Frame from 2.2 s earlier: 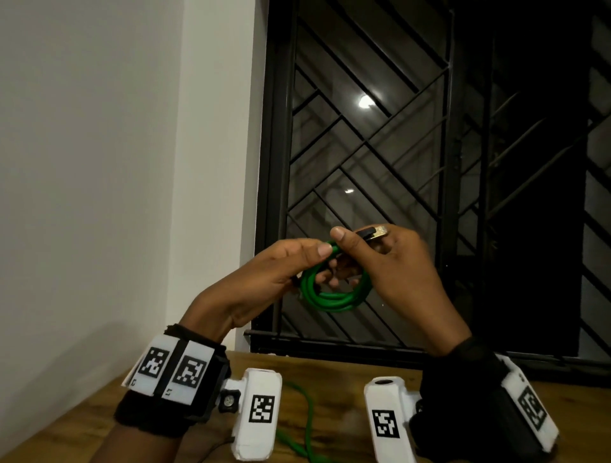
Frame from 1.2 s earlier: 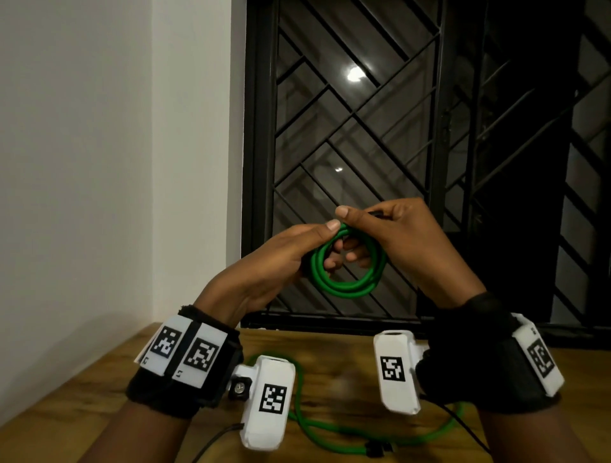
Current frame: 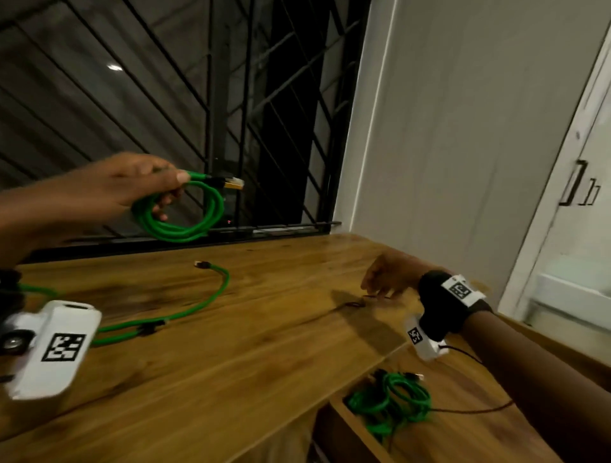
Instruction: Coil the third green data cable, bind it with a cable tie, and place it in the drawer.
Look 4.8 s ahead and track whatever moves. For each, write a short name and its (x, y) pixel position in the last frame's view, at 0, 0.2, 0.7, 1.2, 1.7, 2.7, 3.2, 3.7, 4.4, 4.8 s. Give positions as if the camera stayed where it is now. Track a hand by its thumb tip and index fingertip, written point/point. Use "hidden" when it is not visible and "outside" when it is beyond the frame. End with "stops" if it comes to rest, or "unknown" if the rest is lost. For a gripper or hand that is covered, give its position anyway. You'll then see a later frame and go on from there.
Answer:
green data cable: (180, 207) (181, 214) (168, 202) (74, 109) (3, 54) (36, 51) (20, 42) (15, 63) (18, 68) (21, 68)
black cable tie: (380, 297) (360, 304) (347, 282) (197, 139) (83, 67) (51, 53) (35, 43) (12, 23) (12, 16) (15, 18)
left hand: (184, 179)/(189, 198) (186, 184)/(184, 204) (174, 169)/(169, 196) (55, 79)/(69, 102) outside (19, 44)/(45, 46) (6, 32)/(13, 27) (2, 22)/(8, 14) outside/(13, 20) outside/(11, 18)
right hand: (372, 285)/(366, 292) (374, 303)/(367, 308) (359, 286)/(358, 287) (207, 144)/(203, 151) (125, 72)/(138, 93) (67, 59)/(52, 59) (49, 47)/(44, 54) (36, 46)/(33, 33) (42, 46)/(38, 31) (55, 48)/(50, 34)

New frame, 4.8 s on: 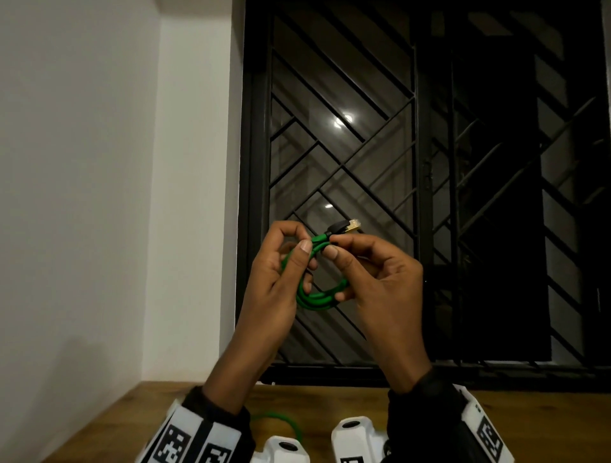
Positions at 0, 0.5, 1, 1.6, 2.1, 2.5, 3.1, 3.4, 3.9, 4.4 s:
right hand: (334, 251)/(334, 244) (334, 250)/(332, 245) (332, 252)/(328, 246) (335, 251)/(331, 245) (333, 251)/(328, 247) (329, 253)/(322, 249) (328, 255)/(324, 244) (327, 256)/(326, 250) (332, 250)/(330, 244) (331, 252)/(328, 245)

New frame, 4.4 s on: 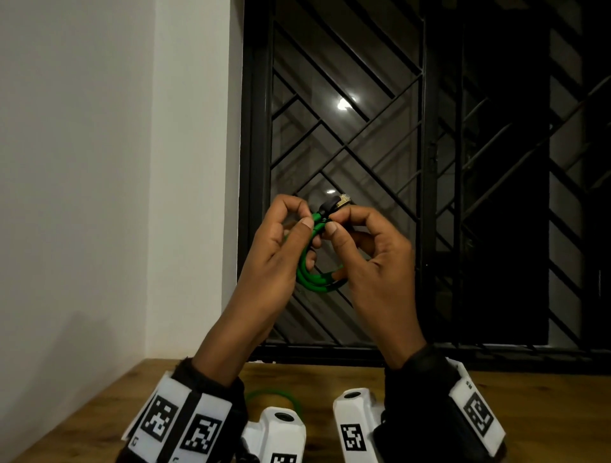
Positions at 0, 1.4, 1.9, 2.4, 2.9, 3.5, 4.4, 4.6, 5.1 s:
green data cable: (319, 255) (326, 258) (328, 263) stops
left hand: (310, 218)/(317, 222) (311, 216)/(321, 221) (317, 221)/(325, 224) stops

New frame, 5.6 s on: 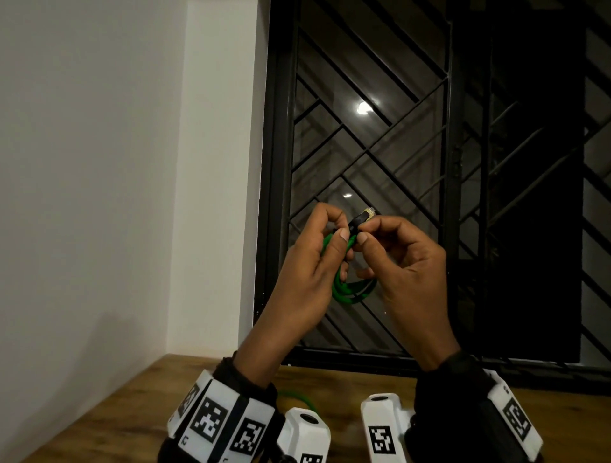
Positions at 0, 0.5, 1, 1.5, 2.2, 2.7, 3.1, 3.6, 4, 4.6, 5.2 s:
green data cable: (350, 267) (349, 266) (344, 243) (336, 232) (344, 264) (350, 278) (362, 283) (361, 282) (365, 280) (345, 277) (338, 257)
black cable tie: (354, 231) (357, 232) (356, 229) (344, 234) (352, 236) (354, 246) (371, 253) (371, 251) (374, 243) (359, 244) (356, 230)
left hand: (347, 230)/(352, 233) (348, 232)/(354, 232) (352, 236)/(350, 212) (343, 237)/(335, 213) (350, 255)/(348, 236) (362, 265)/(352, 248) (373, 280)/(369, 256) (372, 274)/(376, 240) (379, 267)/(365, 245) (356, 253)/(360, 237) (342, 230)/(351, 214)
right hand: (363, 237)/(360, 231) (368, 236)/(363, 230) (364, 233)/(361, 232) (350, 239)/(342, 245) (359, 235)/(357, 237) (363, 239)/(356, 244) (382, 237)/(375, 245) (379, 233)/(373, 240) (388, 226)/(382, 235) (370, 237)/(362, 240) (368, 234)/(359, 234)

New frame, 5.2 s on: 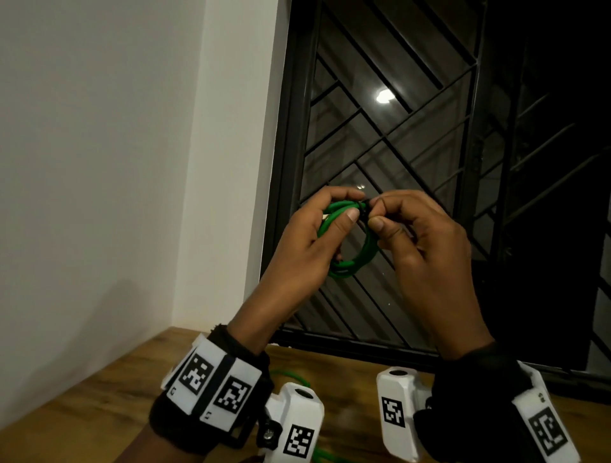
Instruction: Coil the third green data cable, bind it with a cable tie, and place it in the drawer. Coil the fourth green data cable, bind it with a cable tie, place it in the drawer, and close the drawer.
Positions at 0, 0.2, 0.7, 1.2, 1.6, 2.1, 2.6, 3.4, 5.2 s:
green data cable: (346, 239) (345, 235) (342, 223) (334, 225) (338, 223) (339, 221) (302, 209) (322, 217) hidden
black cable tie: (367, 212) (364, 214) (361, 205) (349, 210) (357, 212) (356, 215) (325, 215) (348, 217) hidden
left hand: (352, 210)/(363, 196) (351, 208)/(358, 198) (353, 206)/(352, 188) (341, 208)/(348, 194) (356, 216)/(349, 201) (356, 219)/(348, 205) (320, 204)/(316, 194) (344, 213)/(343, 205) outside
right hand: (379, 217)/(370, 216) (373, 215)/(367, 219) (371, 210)/(363, 211) (362, 217)/(352, 223) (364, 215)/(365, 210) (359, 222)/(353, 227) (339, 224)/(333, 230) (350, 223)/(340, 233) unknown

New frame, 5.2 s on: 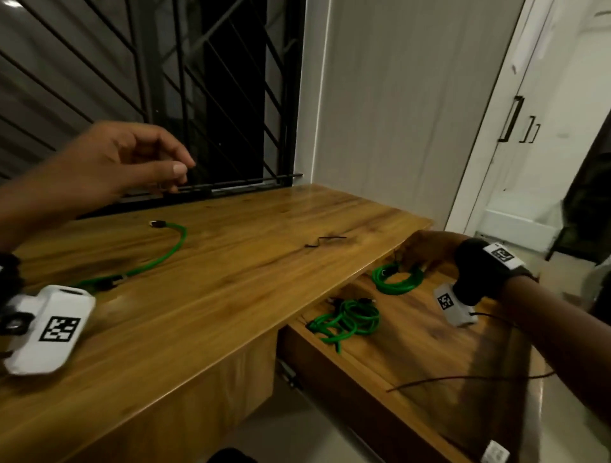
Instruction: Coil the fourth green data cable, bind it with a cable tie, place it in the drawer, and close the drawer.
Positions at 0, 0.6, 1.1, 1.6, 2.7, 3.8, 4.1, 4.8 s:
green data cable: (397, 278) (394, 288) (391, 295) hidden hidden hidden hidden hidden
green data cable: (119, 276) (119, 276) (119, 276) (119, 276) (89, 281) outside outside outside
left hand: (186, 169)/(196, 167) (164, 162)/(170, 145) (157, 147)/(165, 143) outside outside outside outside outside

